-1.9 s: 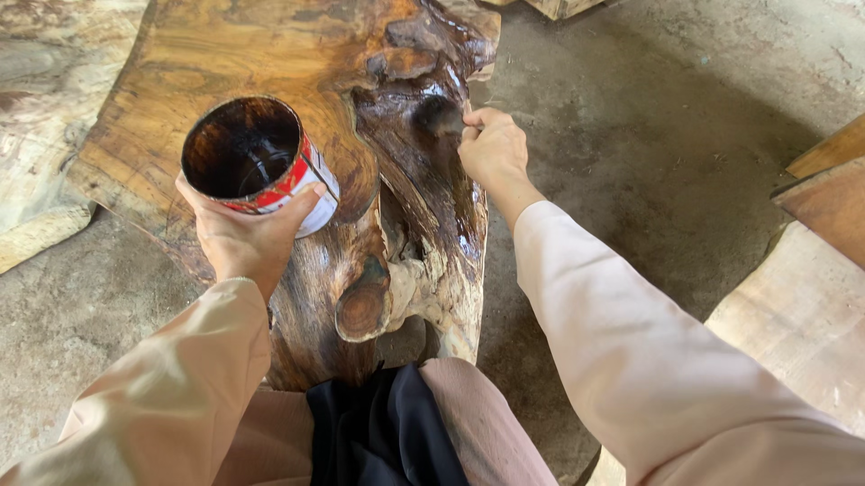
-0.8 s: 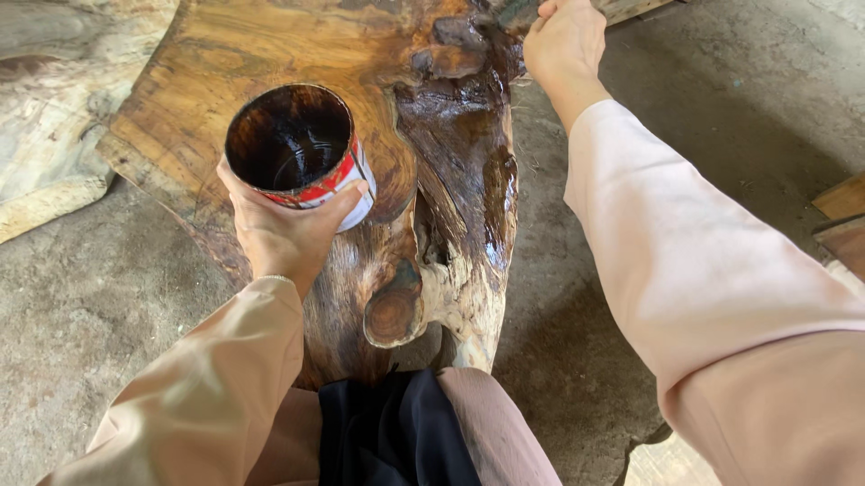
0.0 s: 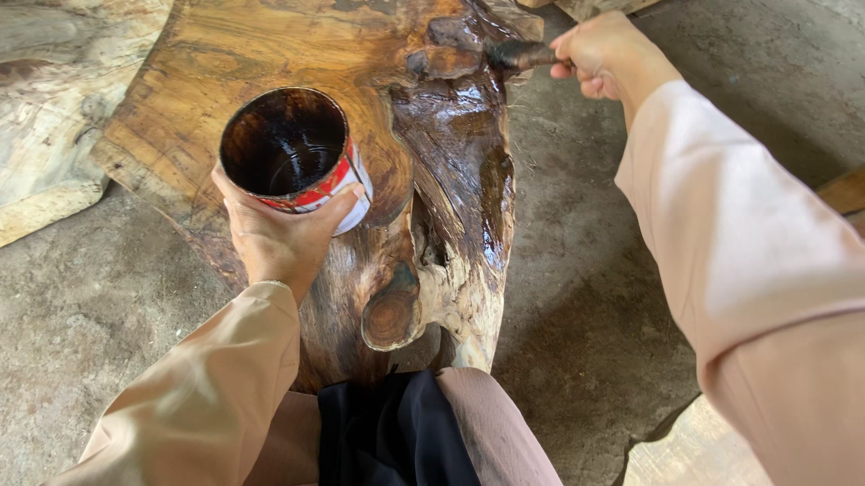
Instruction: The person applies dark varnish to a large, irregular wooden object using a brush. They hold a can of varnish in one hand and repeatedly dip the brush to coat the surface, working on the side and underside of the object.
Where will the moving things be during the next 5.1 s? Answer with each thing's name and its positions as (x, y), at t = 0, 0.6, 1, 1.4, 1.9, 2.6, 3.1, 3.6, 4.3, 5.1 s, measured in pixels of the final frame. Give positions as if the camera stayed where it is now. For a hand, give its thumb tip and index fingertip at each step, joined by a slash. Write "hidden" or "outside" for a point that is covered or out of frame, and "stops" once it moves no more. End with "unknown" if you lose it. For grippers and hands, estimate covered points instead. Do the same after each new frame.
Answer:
red and white varnish can: (295, 158) (291, 135) (301, 140) (299, 153) (296, 165) (382, 169) (386, 179) (386, 198) (360, 212) (344, 231)
dark paintbrush: (537, 55) (578, 53) (590, 85) (598, 112) (613, 239) (667, 155) (645, 201) (628, 274) (606, 271) (596, 273)
left hand: (359, 184)/(254, 139) (363, 169)/(242, 116) (369, 171)/(252, 119) (368, 187)/(245, 132) (369, 192)/(236, 144) (459, 206)/(324, 138) (454, 224)/(328, 161) (448, 235)/(325, 175) (429, 248)/(300, 195) (414, 266)/(287, 215)
right hand: (550, 39)/(535, 37) (604, 50)/(585, 58) (618, 78)/(610, 95) (620, 112)/(616, 129) (644, 224)/(634, 234) (692, 162)/(681, 139) (672, 218)/(650, 203) (668, 285)/(654, 279) (627, 293)/(621, 276) (623, 286)/(607, 267)

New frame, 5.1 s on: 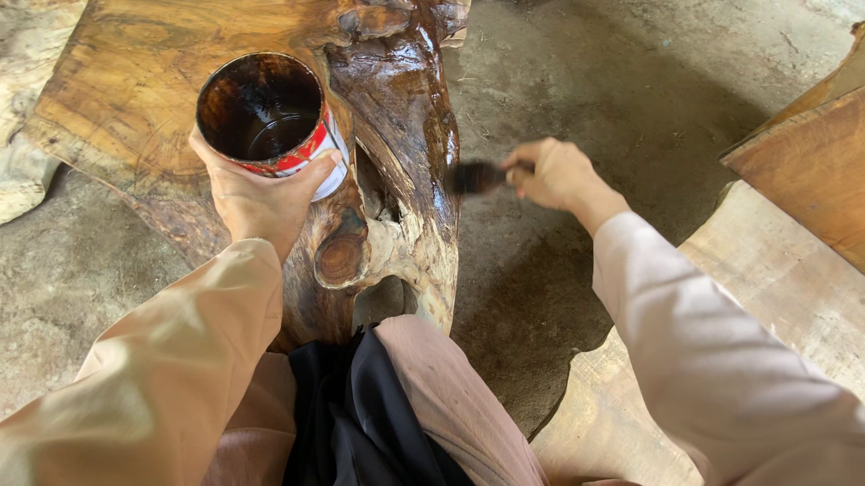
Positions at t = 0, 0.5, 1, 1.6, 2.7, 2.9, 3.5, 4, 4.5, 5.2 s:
red and white varnish can: (272, 124) (259, 126) (262, 124) (271, 118) (267, 112) (266, 114) (259, 111) (255, 115) (243, 112) (235, 114)
dark paintbrush: (492, 174) (489, 175) (493, 197) (495, 178) (482, 105) (475, 106) (463, 93) (435, 167) (375, 131) (382, 190)
left hand: (332, 154)/(223, 111) (321, 158)/(208, 113) (322, 156)/(215, 116) (328, 149)/(224, 106) (324, 144)/(224, 100) (324, 144)/(217, 101) (318, 144)/(216, 98) (312, 149)/(208, 104) (303, 149)/(190, 99) (298, 147)/(184, 100)
right hand: (510, 180)/(502, 170) (508, 180)/(501, 171) (513, 199)/(504, 188) (515, 179)/(507, 169) (496, 103)/(489, 97) (488, 102)/(480, 96) (474, 87)/(467, 83) (452, 181)/(445, 166) (386, 125)/(381, 123) (392, 177)/(396, 169)

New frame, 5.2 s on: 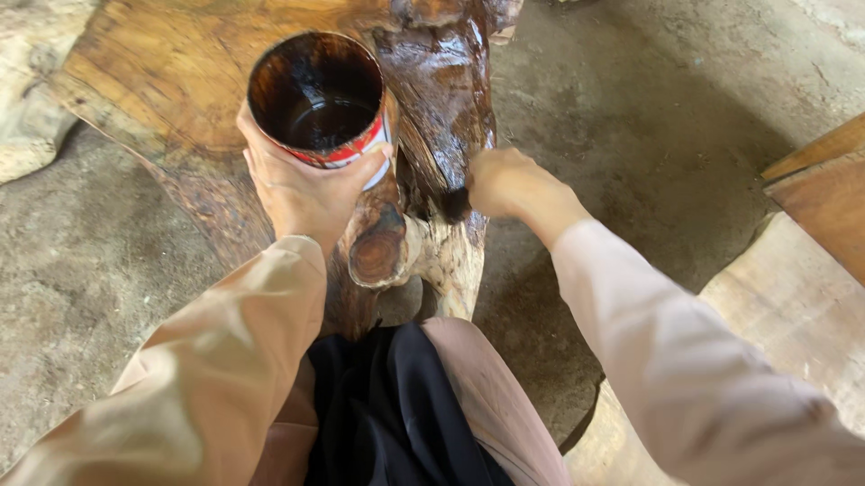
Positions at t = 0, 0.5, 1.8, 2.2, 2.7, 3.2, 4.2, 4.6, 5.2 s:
red and white varnish can: (319, 108) (321, 100) (325, 94) (333, 91) (342, 88) (344, 92) (405, 143) (433, 162) (390, 131)
dark paintbrush: (459, 201) (455, 174) (473, 173) (454, 130) (429, 113) (424, 105) (500, 104) (529, 162) (582, 133)
left hand: (383, 150)/(263, 89) (385, 146)/(267, 83) (389, 143)/(272, 82) (391, 138)/(278, 74) (399, 133)/(293, 74) (397, 131)/(298, 73) (437, 205)/(346, 100) (461, 231)/(369, 108) (445, 169)/(346, 89)
right hand: (475, 188)/(476, 177) (480, 176)/(459, 168) (500, 169)/(480, 163) (468, 107)/(454, 106) (448, 99)/(439, 94) (442, 111)/(433, 98) (655, 75)/(614, 106) (531, 153)/(521, 157) (678, 149)/(648, 143)

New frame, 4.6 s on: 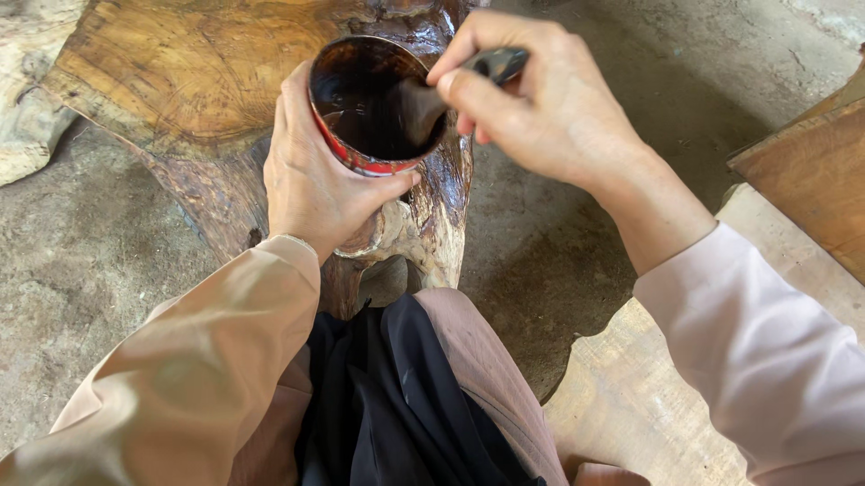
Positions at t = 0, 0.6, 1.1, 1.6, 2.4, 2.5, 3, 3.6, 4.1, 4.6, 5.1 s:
red and white varnish can: (377, 107) (343, 86) (303, 79) (300, 92) (296, 90) (296, 88) (300, 83) (318, 81) (336, 82) (342, 78) (332, 79)
dark paintbrush: (447, 90) (520, 85) (457, 156) (449, 165) (446, 156) (432, 145) (430, 101) (410, 85) (417, 57) (425, 44) (476, 107)
left hand: (410, 172)/(314, 56) (397, 121)/(299, 47) (357, 101)/(261, 46) (355, 124)/(256, 72) (353, 127)/(253, 77) (351, 124)/(250, 75) (355, 119)/(260, 70) (365, 119)/(277, 72) (377, 120)/(293, 73) (381, 115)/(296, 70) (376, 107)/(284, 65)
right hand: (447, 80)/(442, 88) (601, 92)/(577, 90) (467, 162)/(466, 160) (460, 166)/(457, 169) (449, 144)/(449, 148) (439, 130)/(440, 134) (428, 89)/(430, 94) (412, 79)/(414, 77) (405, 44)/(405, 41) (423, 28)/(421, 35) (490, 99)/(490, 105)

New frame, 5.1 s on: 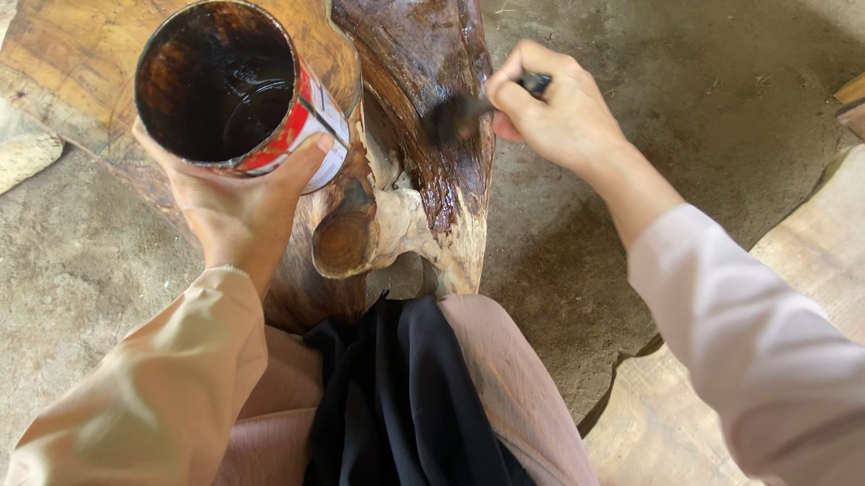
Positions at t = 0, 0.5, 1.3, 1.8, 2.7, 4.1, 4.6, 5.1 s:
red and white varnish can: (241, 96) (198, 118) (143, 146) (144, 148) (163, 147) (166, 147) (171, 142) (177, 141)
dark paintbrush: (478, 107) (463, 245) (464, 257) (476, 272) (468, 272) (441, 186) (490, 242) (538, 296)
left hand: (317, 131)/(160, 82) (285, 158)/(107, 118) (255, 189)/(53, 133) (255, 190)/(63, 137) (271, 190)/(77, 135) (270, 192)/(89, 137) (271, 184)/(81, 132) (283, 186)/(98, 137)
right hand: (498, 94)/(499, 102) (485, 253)/(490, 249) (492, 286)/(502, 268) (505, 276)/(518, 266) (505, 296)/(504, 278) (472, 206)/(470, 188) (519, 249)/(517, 243) (554, 298)/(559, 296)

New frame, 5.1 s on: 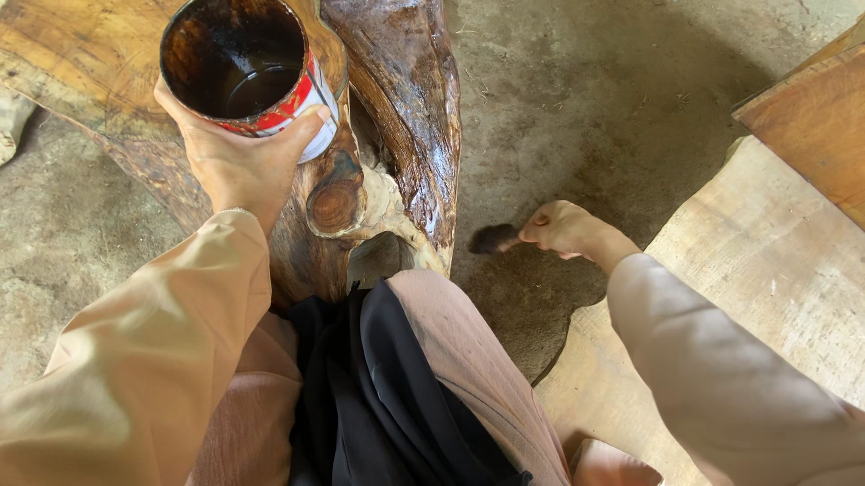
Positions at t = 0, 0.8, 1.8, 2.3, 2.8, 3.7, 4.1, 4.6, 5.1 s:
red and white varnish can: (247, 72) (257, 72) (248, 67) (243, 70) (235, 71) (207, 63) (211, 63) (249, 61) (486, 210)
dark paintbrush: (506, 238) (501, 215) (497, 204) (498, 240) (471, 218) (456, 299) (460, 194) (521, 253) outside
left hand: (319, 115)/(192, 62) (322, 113)/(203, 59) (321, 106)/(195, 45) (313, 118)/(183, 61) (309, 110)/(167, 52) (286, 106)/(134, 41) (289, 101)/(145, 34) (337, 111)/(173, 12) (522, 292)/(415, 152)
right hand: (518, 236)/(523, 238) (523, 214)/(520, 208) (526, 204)/(526, 192) (509, 232)/(512, 221) (501, 227)/(502, 217) (473, 300)/(476, 305) (482, 210)/(480, 214) (553, 259)/(543, 262) outside

